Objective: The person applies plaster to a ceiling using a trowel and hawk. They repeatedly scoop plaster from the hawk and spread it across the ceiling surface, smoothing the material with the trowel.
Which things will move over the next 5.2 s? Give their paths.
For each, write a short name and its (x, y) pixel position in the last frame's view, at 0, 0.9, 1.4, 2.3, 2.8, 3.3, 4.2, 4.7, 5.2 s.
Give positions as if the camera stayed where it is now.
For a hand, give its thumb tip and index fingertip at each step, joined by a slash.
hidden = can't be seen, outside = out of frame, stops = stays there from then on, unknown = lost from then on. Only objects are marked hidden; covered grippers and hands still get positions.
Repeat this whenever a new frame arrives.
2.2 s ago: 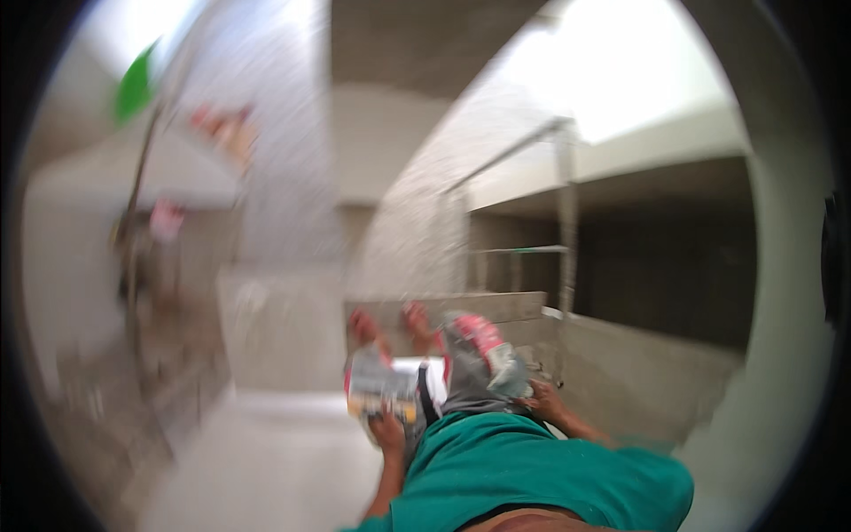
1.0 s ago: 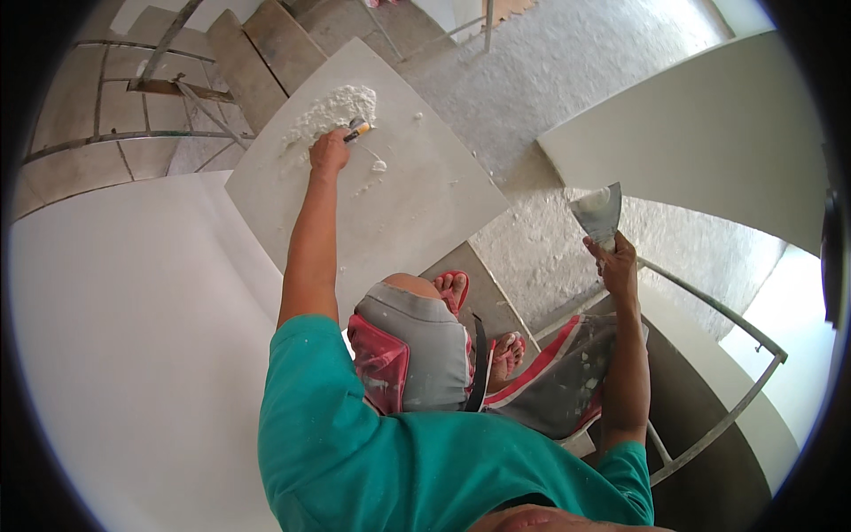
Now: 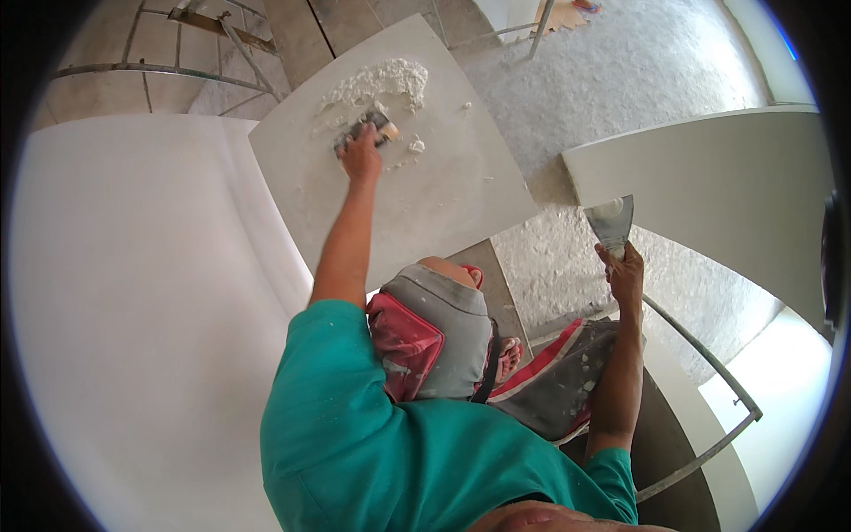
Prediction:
wide scraper with orange and black handle: (367, 132) (384, 107) (385, 148) (382, 160) (402, 125) (408, 173) (357, 117) (329, 146) (364, 116)
left hand: (369, 143)/(373, 125) (376, 124)/(384, 114) (382, 166)/(387, 144) (362, 169)/(370, 158) (381, 133)/(386, 125) (387, 187)/(396, 165) (353, 136)/(359, 125) (331, 165)/(335, 151) (358, 137)/(359, 128)

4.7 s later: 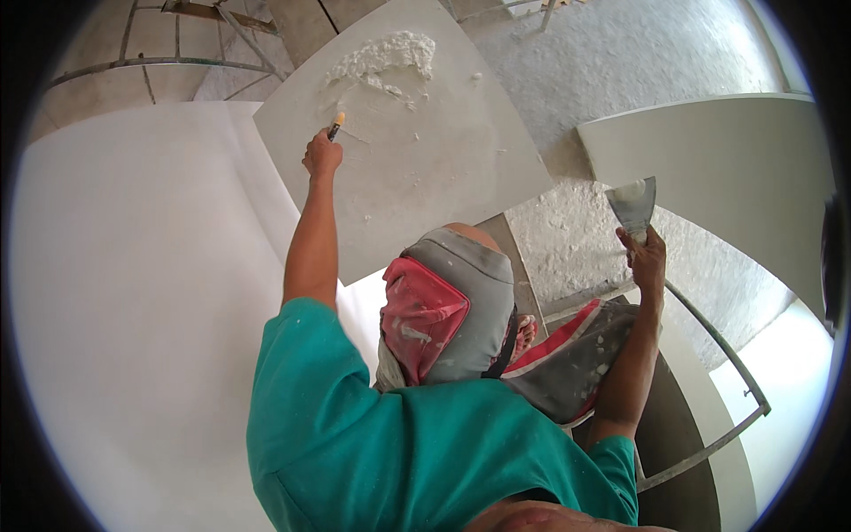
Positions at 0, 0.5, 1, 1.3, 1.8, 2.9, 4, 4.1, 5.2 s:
wide scraper with orange and black handle: (335, 124) (370, 91) (409, 137) (340, 122) (375, 92) (341, 118) (342, 118) (345, 117) (429, 194)
metal putty knife: (633, 209) (632, 209) (635, 210) (633, 210) (635, 213) (634, 215) (420, 118) (416, 115) (564, 172)
left hand: (338, 143)/(342, 129) (364, 113)/(366, 104) (401, 153)/(406, 132) (347, 142)/(349, 129) (367, 111)/(369, 106) (340, 140)/(344, 126) (350, 138)/(341, 118) (353, 137)/(346, 117) (422, 201)/(421, 192)
right hand: (620, 230)/(626, 235) (619, 230)/(626, 235) (619, 230)/(626, 236) (620, 232)/(626, 237) (620, 234)/(627, 240) (621, 234)/(627, 240) (427, 150)/(457, 152) (424, 147)/(452, 147) (558, 200)/(573, 205)

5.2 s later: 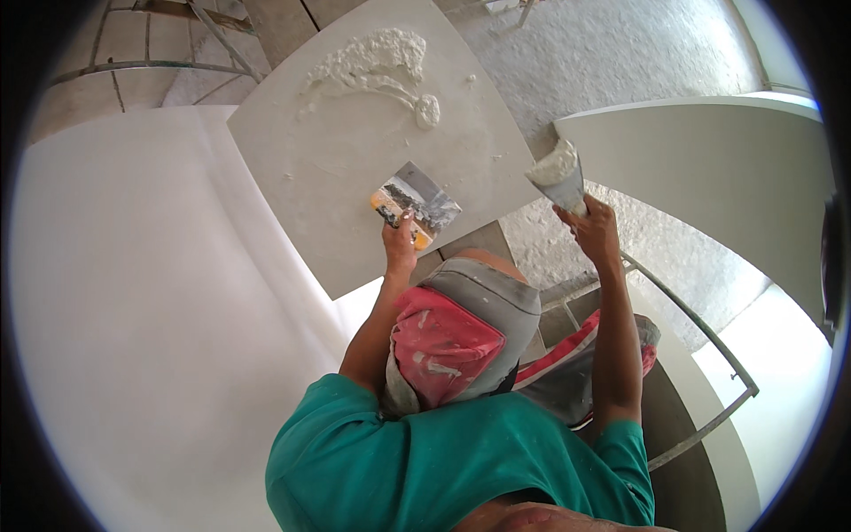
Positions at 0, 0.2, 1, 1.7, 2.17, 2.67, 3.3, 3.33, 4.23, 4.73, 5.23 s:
wide scraper with orange and black handle: (416, 203) (418, 177) (378, 114) (352, 146) (405, 128) (372, 146) (442, 117) (443, 116) (448, 162) (734, 361) hidden
metal putty knife: (561, 180) (579, 207) (471, 122) (462, 94) (429, 92) (475, 72) (526, 75) (524, 78) (686, 218) (736, 382) (535, 520)
left hand: (410, 212)/(407, 202) (416, 183)/(411, 175) (393, 137)/(379, 120) (362, 168)/(352, 151) (383, 152)/(387, 127) (343, 184)/(343, 132) (424, 148)/(418, 119) (425, 147)/(419, 115) (425, 231)/(402, 149) (656, 449)/(691, 398) unknown
right hand: (557, 209)/(571, 213) (571, 232)/(582, 237) (482, 159)/(502, 162) (474, 135)/(484, 119) (474, 119)/(449, 75) (531, 95)/(507, 52) (554, 126)/(556, 82) (551, 128)/(552, 86) (691, 270)/(722, 236) (702, 421)/(707, 414) (524, 529)/(501, 531)

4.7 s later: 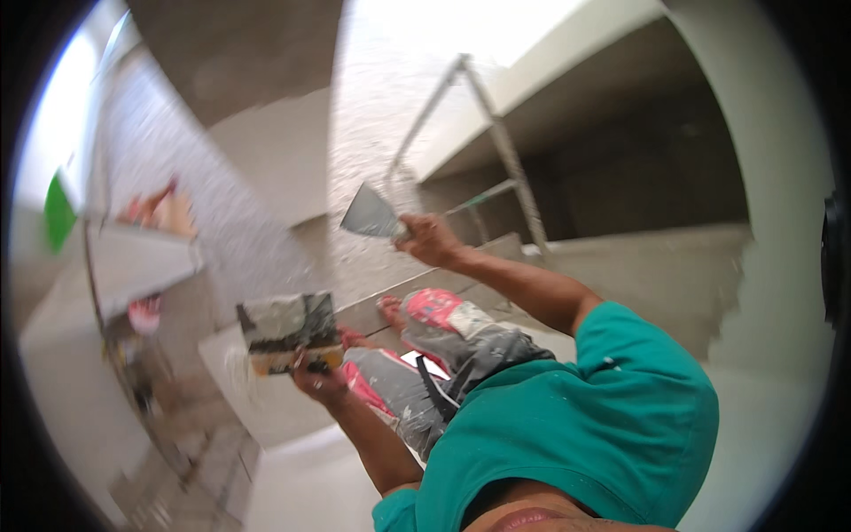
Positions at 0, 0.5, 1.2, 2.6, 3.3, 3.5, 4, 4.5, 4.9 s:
wide scraper with orange and black handle: (290, 332) (336, 299) (364, 304) outside hidden hidden hidden hidden hidden
metal putty knife: (374, 217) (522, 332) (781, 428) outside outside outside outside outside hidden
left hand: (323, 354)/(302, 348) (329, 331)/(330, 316) (338, 333)/(348, 309) unknown
right hand: (399, 242)/(402, 230) (524, 343)/(529, 358) (778, 449)/(761, 461) outside outside outside outside unknown

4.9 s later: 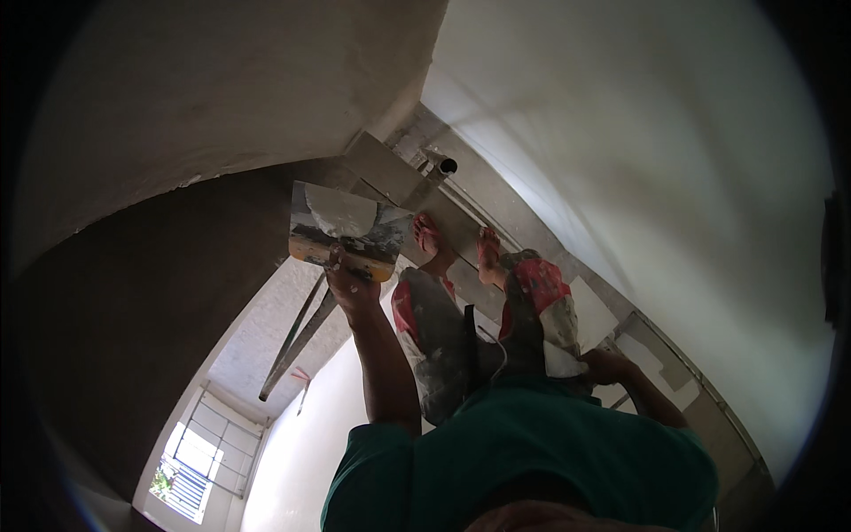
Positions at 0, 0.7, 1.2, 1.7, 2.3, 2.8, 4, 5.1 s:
wide scraper with orange and black handle: (347, 230) (334, 236) (363, 224) (409, 244) (576, 327) (336, 211) (345, 261) (587, 331)
metal putty knife: (564, 363) (505, 328) (552, 272) (611, 267) (642, 257) (657, 250) (597, 287) (672, 206)
left hand: (333, 253)/(336, 229) (326, 259)/(318, 238) (349, 254)/(346, 230) (425, 307)/(368, 239) (574, 354)/(579, 320) (348, 263)/(351, 232) (342, 273)/(334, 273) (569, 371)/(558, 338)
right hand: (575, 378)/(575, 363) (526, 343)/(532, 332) (564, 305)/(576, 287) (625, 329)/(644, 268) (664, 328)/(681, 243) (650, 319)/(685, 239) (594, 338)/(614, 293) (632, 289)/(646, 248)

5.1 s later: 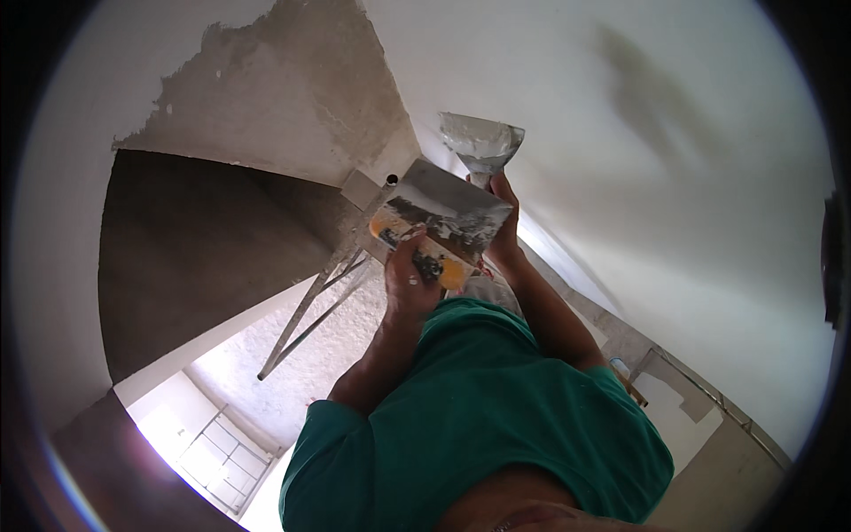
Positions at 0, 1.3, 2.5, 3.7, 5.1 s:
wide scraper with orange and black handle: (437, 223) (418, 229) (393, 200) (358, 245) (367, 201)
metal putty knife: (481, 146) (470, 333) (448, 228) (483, 298) hidden
left hand: (430, 249)/(418, 225) (420, 251)/(403, 230) (399, 231)/(378, 204) (357, 265)/(346, 247) (365, 231)/(357, 211)
right hand: (463, 197)/(470, 173) (487, 356)/(483, 333) (467, 243)/(474, 224) (502, 308)/(496, 298) (666, 281)/(672, 276)

